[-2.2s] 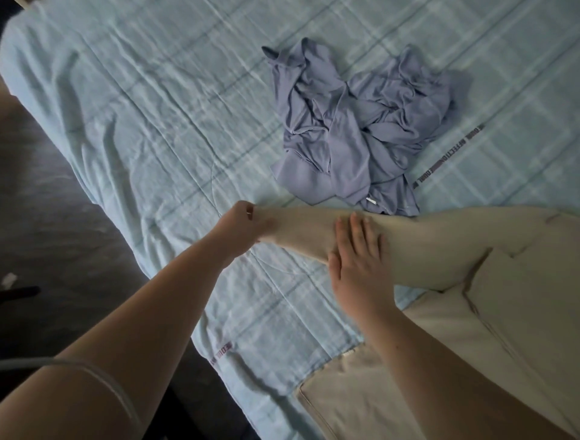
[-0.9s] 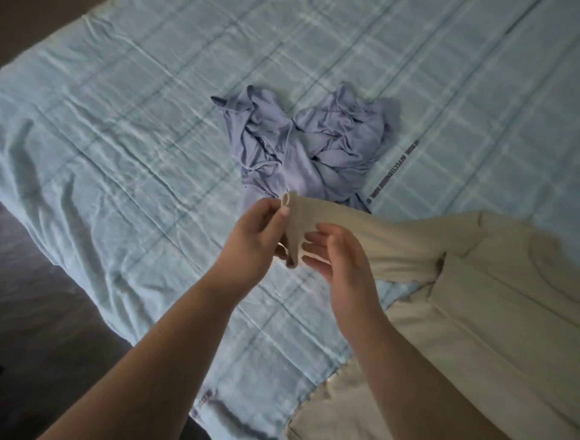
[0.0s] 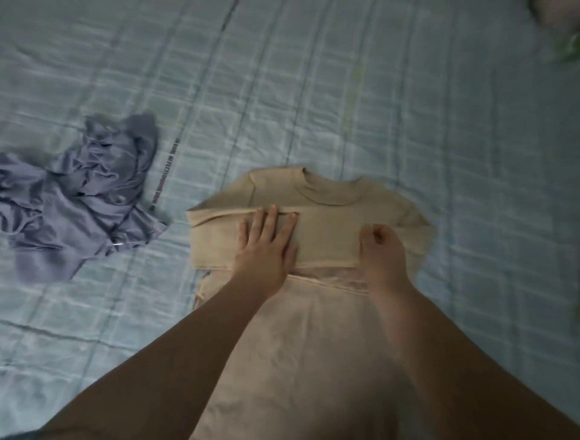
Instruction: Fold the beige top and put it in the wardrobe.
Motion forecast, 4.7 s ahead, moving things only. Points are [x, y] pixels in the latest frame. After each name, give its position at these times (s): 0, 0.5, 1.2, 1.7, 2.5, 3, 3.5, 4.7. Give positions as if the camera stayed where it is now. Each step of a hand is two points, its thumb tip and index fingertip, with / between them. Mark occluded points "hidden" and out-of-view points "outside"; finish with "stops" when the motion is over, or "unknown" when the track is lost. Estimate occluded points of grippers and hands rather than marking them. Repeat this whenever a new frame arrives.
beige long-sleeved top: [313, 290] [318, 306] [305, 313] [303, 338] [308, 338] [316, 268] [325, 237] [325, 229]
left hand: [292, 246]/[289, 221] [344, 261]/[341, 235] [248, 359]/[258, 325] outside/[146, 436] [171, 398]/[179, 408] [214, 224]/[222, 228] [243, 149]/[250, 153] [254, 254]/[257, 226]
right hand: [366, 227]/[362, 243] [416, 265]/[415, 276] [357, 410]/[365, 384] outside outside [443, 274]/[440, 271] [442, 195]/[442, 194] [382, 278]/[396, 255]

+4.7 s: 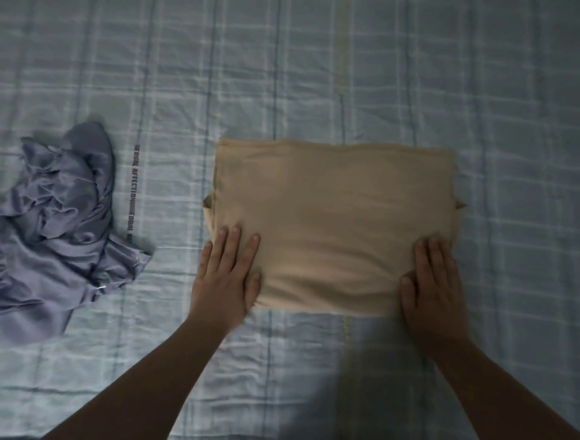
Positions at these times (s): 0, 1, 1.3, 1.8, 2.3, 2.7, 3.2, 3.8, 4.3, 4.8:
beige long-sleeved top: [333, 227] [334, 226] [328, 225] [292, 215] [265, 222] stops
left hand: [255, 271]/[252, 237] [474, 215]/[441, 186] [449, 202]/[444, 190] [282, 166]/[308, 137] [206, 179]/[218, 155] [208, 217]/[214, 181] [244, 275]/[243, 241] [272, 200]/[266, 172] [251, 235]/[250, 200] [234, 291]/[245, 246]
right hand: [408, 275]/[423, 243] [436, 280]/[451, 284] [428, 285]/[440, 288] [273, 279]/[292, 238] [195, 301]/[210, 245] [261, 269]/[260, 239] [286, 274]/[299, 236] [285, 198]/[289, 170] [292, 227]/[293, 194] [296, 298]/[288, 253]

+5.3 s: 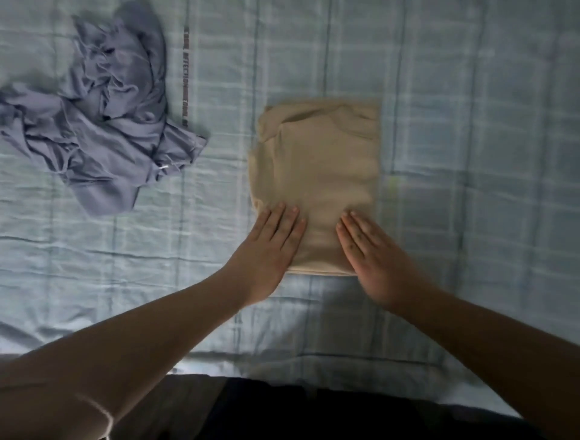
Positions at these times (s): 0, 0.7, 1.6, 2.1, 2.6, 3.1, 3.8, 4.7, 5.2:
beige long-sleeved top: [315, 186] [321, 159] [325, 155] [325, 155] [320, 154] [307, 204] hidden hidden hidden
left hand: [277, 254]/[298, 218] [286, 140]/[287, 149] [312, 132]/[307, 99] [309, 159]/[292, 121] [281, 122]/[251, 151] [227, 197]/[239, 197] unknown
right hand: [358, 250]/[343, 222] [376, 149]/[376, 152] [356, 138]/[361, 103] [336, 159]/[345, 124] [368, 133]/[380, 160] [380, 211]/[367, 209] unknown

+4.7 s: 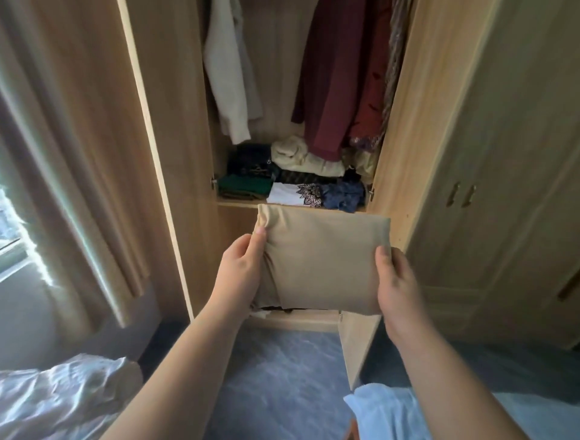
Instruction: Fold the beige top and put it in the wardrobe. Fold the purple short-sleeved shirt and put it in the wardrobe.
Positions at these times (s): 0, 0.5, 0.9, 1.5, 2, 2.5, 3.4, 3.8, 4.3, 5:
beige long-sleeved top: [322, 259] [320, 206] [297, 186] [295, 180] [293, 194] [299, 195] [299, 195] [299, 195] hidden hidden
left hand: [262, 226]/[266, 245] [283, 185]/[292, 194] [269, 167]/[275, 176] [274, 163]/[273, 175] [277, 179]/[276, 188] [293, 184]/[290, 177] [320, 192]/[325, 185] [382, 255]/[401, 245] outside outside
right hand: [383, 243]/[370, 253] [357, 190]/[350, 194] [324, 174]/[321, 180] [314, 169]/[313, 176] [309, 181]/[314, 189] [297, 183]/[302, 182] [330, 199]/[342, 196] [394, 274]/[422, 279] outside outside

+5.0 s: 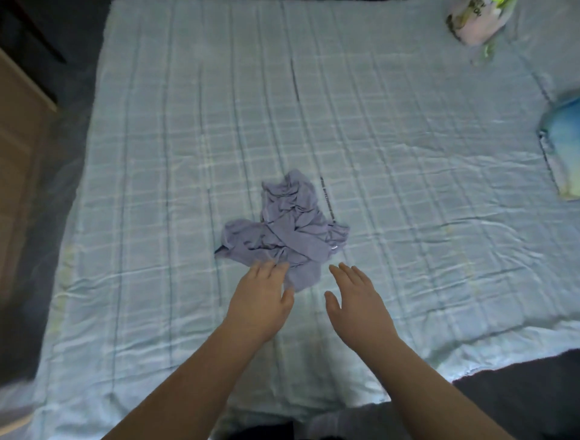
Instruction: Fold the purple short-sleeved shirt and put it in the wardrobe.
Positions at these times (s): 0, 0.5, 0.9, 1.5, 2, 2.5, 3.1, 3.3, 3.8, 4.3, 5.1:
purple short-sleeved shirt: [286, 231] [286, 231] [290, 224] [317, 279] outside outside outside outside outside outside outside
left hand: [290, 287]/[281, 267] [296, 275]/[292, 261] [295, 258]/[296, 256] [310, 210]/[322, 224] unknown
right hand: [328, 293]/[334, 265] [309, 261]/[306, 243] [320, 276]/[308, 253] [370, 221]/[371, 236] unknown

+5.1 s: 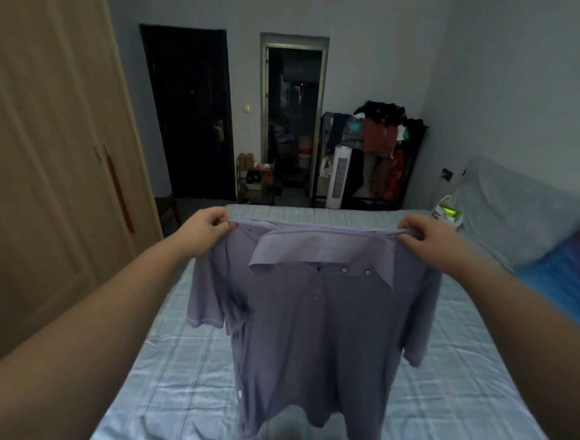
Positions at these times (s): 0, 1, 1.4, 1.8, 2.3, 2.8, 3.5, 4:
purple short-sleeved shirt: [317, 322] [361, 350] [340, 363] [337, 372] [343, 366] [343, 366] [343, 360] [340, 368]
left hand: [234, 224]/[231, 230] [307, 252]/[305, 257] [304, 281]/[302, 286] [301, 290]/[296, 292] [308, 300]/[304, 296] [320, 387]/[320, 376] [290, 430]/[305, 412] outside/[293, 435]
right hand: [401, 237]/[401, 238] [393, 259]/[395, 260] [365, 291]/[368, 293] [361, 298]/[363, 297] [367, 306]/[366, 301] [383, 396]/[379, 386] outside/[409, 412] outside

